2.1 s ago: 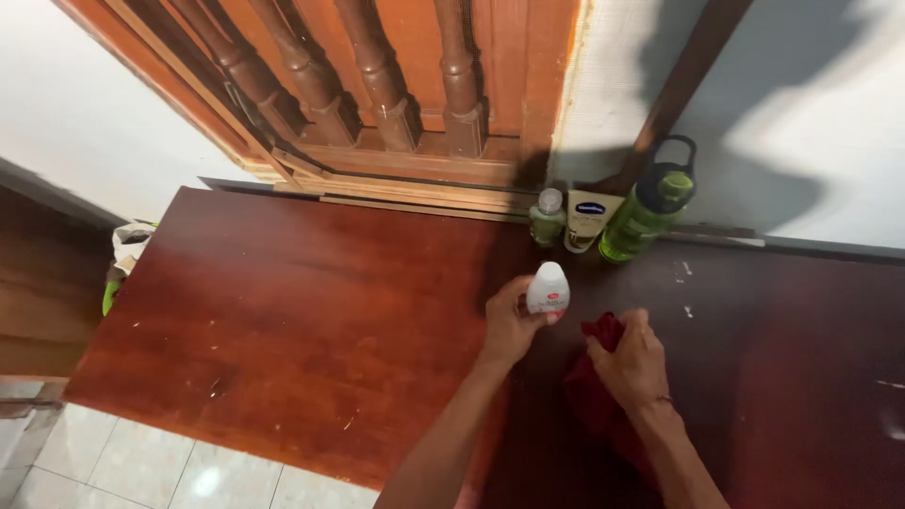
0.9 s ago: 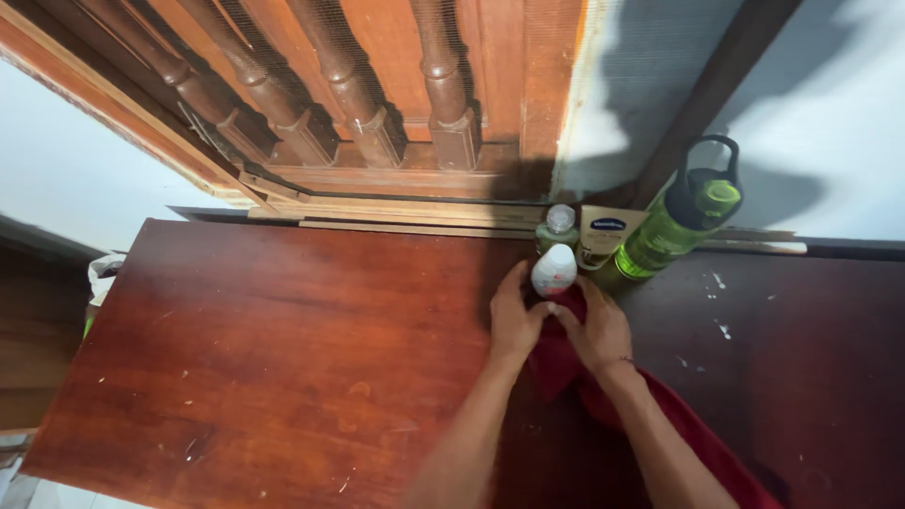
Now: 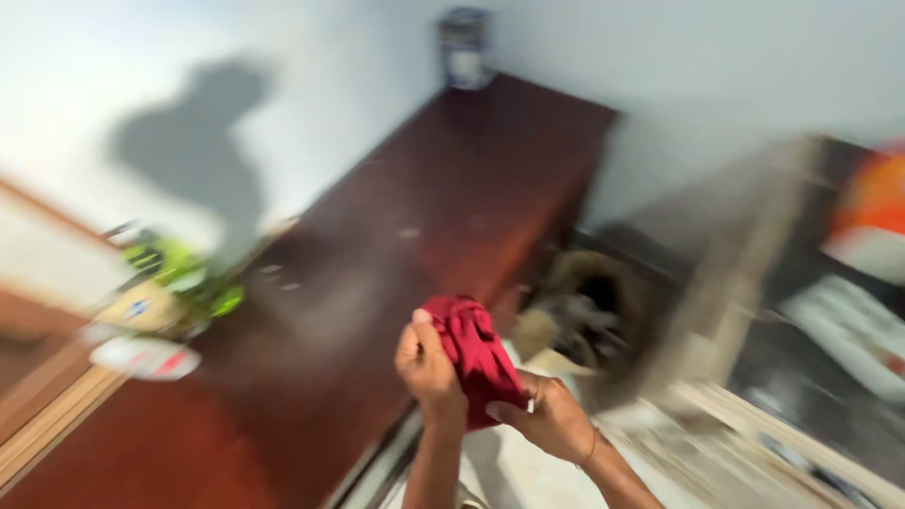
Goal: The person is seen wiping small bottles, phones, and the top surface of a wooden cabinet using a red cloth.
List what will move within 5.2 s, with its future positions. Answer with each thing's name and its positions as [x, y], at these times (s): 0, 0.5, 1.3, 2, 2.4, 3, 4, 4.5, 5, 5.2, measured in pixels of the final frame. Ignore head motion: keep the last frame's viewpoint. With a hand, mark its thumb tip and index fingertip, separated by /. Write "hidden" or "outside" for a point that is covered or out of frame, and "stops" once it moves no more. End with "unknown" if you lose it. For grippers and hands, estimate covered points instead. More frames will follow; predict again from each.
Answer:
red cloth: [475, 356] outside outside outside outside outside outside outside outside outside
left hand: [427, 315]/[449, 335] outside outside outside outside outside outside outside outside outside
right hand: [493, 412]/[488, 387] outside outside outside outside outside outside outside outside outside

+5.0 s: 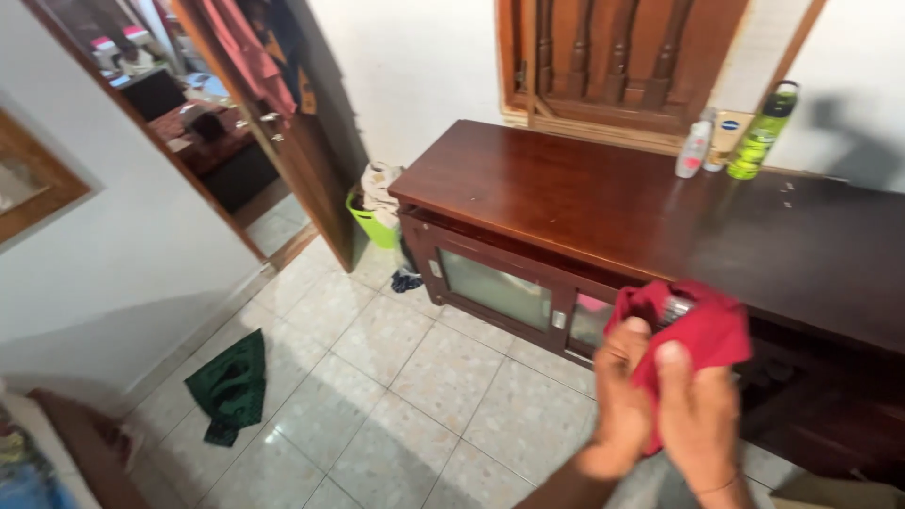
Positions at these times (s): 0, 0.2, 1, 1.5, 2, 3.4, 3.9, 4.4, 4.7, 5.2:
red cloth: [693, 339] [683, 333] [670, 351] [661, 356] [652, 338] [617, 339] [633, 346] [646, 344] [618, 386] [633, 383]
small dark bottle with clear cap: [669, 322] [666, 382] [636, 313] [614, 331] [633, 405] [582, 306] [597, 315] [597, 323] [574, 319] [605, 330]
left hand: [650, 343]/[638, 377] [652, 325]/[672, 344] [608, 305]/[626, 316] [584, 319]/[615, 330] [634, 344]/[660, 385] [574, 300]/[601, 314] [565, 317]/[595, 315] [593, 327]/[610, 333] [553, 309]/[583, 317] [558, 323]/[592, 325]
right hand: [659, 355]/[664, 333] [704, 314]/[693, 295] [640, 387]/[649, 367] [623, 395]/[631, 359] [680, 330]/[651, 329] [596, 376]/[608, 336] [614, 370]/[612, 360] [620, 377]/[621, 379] [594, 409]/[599, 380] [617, 401]/[631, 362]

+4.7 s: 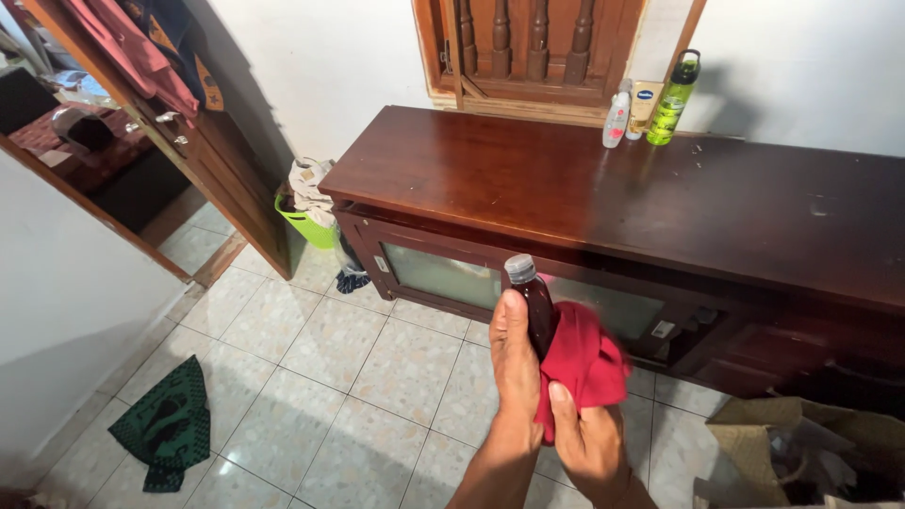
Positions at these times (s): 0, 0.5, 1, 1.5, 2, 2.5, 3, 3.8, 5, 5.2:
red cloth: [583, 361] [596, 354] [580, 377] [618, 374] [624, 344] [617, 339] [630, 319] [634, 342] [618, 403] [632, 377]
small dark bottle with clear cap: [533, 301] [563, 307] [558, 298] [580, 303] [585, 289] [580, 291] [592, 300] [613, 317] [614, 319] [594, 306]
left hand: [512, 295]/[541, 297] [517, 307]/[550, 304] [534, 305]/[550, 281] [601, 316]/[589, 285] [589, 311]/[598, 290] [564, 310]/[578, 296] [576, 316]/[613, 329] [619, 338]/[626, 325] [657, 337]/[625, 296] [640, 325]/[605, 277]
right hand: [564, 388]/[564, 357] [584, 376]/[590, 333] [584, 383]/[579, 359] [614, 353]/[604, 330] [609, 367]/[605, 329] [598, 363]/[597, 343] [602, 336]/[604, 326] [634, 360]/[619, 338] [655, 340]/[623, 316] [654, 336]/[618, 309]

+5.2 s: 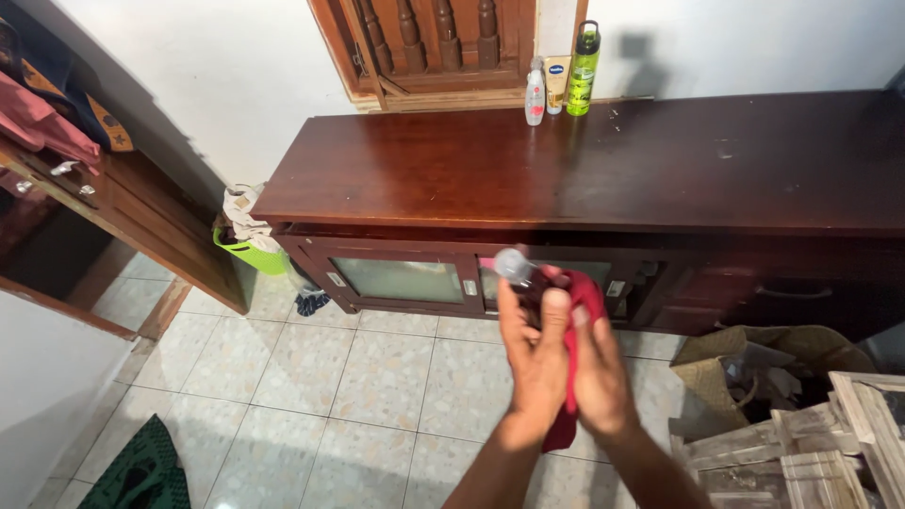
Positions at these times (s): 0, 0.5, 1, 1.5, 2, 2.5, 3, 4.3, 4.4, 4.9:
red cloth: [577, 346] [589, 395] [570, 388] [585, 380] [583, 381] [591, 330] [589, 326] [547, 252] [551, 241] [602, 186]
small dark bottle with clear cap: [527, 287] [570, 287] [553, 284] [537, 293] [534, 302] [541, 294] [546, 283] [525, 207] [531, 188] [574, 135]
left hand: [571, 297]/[534, 257] [598, 318]/[570, 253] [588, 298]/[561, 253] [581, 301]/[556, 273] [586, 307]/[552, 296] [579, 306]/[557, 309] [573, 305]/[563, 305] [525, 237]/[527, 218] [544, 239]/[515, 209] [589, 142]/[582, 138]
right hand: [589, 304]/[555, 284] [618, 283]/[576, 281] [589, 320]/[582, 282] [585, 334]/[576, 289] [580, 339]/[559, 308] [570, 350]/[583, 304] [584, 335]/[579, 301] [544, 274]/[548, 260] [561, 247]/[569, 252] [599, 182]/[601, 164]

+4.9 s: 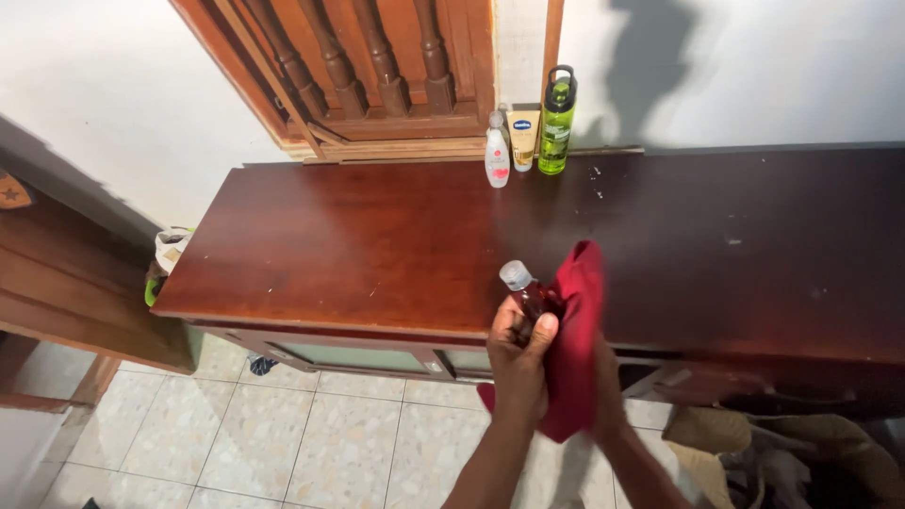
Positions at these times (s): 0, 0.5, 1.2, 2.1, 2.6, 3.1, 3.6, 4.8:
red cloth: [573, 342] [586, 275] [574, 237] [602, 311] [825, 403] outside outside outside
small dark bottle with clear cap: [529, 297] [544, 215] [529, 186] hidden hidden hidden hidden hidden
left hand: [550, 316]/[540, 299] [558, 221]/[540, 204] [526, 199]/[513, 191] [600, 265]/[598, 264] [837, 399]/[851, 387] outside outside unknown
right hand: [568, 338]/[572, 305] [579, 242]/[598, 227] [525, 194]/[537, 186] [623, 248]/[621, 259] [835, 448]/[842, 448] outside outside outside

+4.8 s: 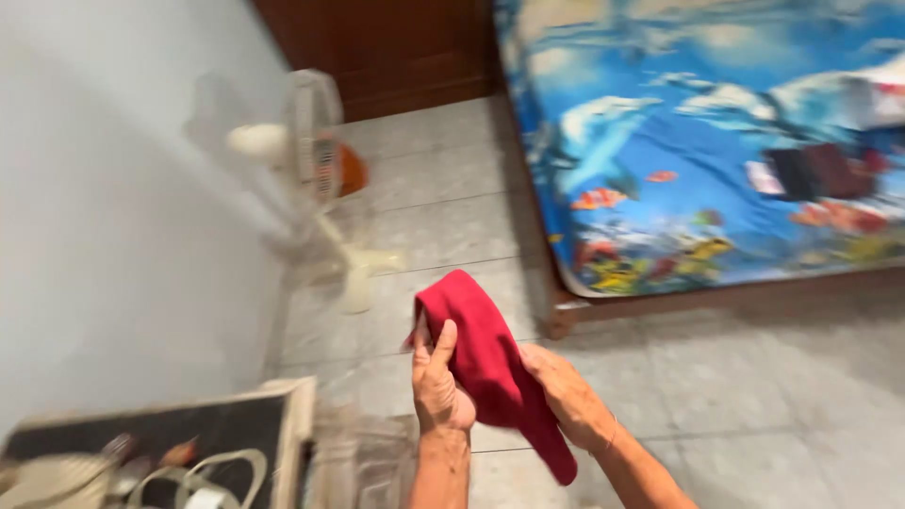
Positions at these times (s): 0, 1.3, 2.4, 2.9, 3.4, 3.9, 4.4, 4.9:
red cloth: [488, 361] [886, 203] outside outside outside outside outside outside
maroon leather wallet: [834, 171] [834, 171] [871, 173] outside outside outside outside outside
left hand: [446, 324]/[439, 299] [811, 225]/[807, 223] [893, 163]/[890, 161] outside outside outside outside outside
right hand: [526, 351]/[495, 353] [896, 188]/[898, 188] outside outside outside outside unknown

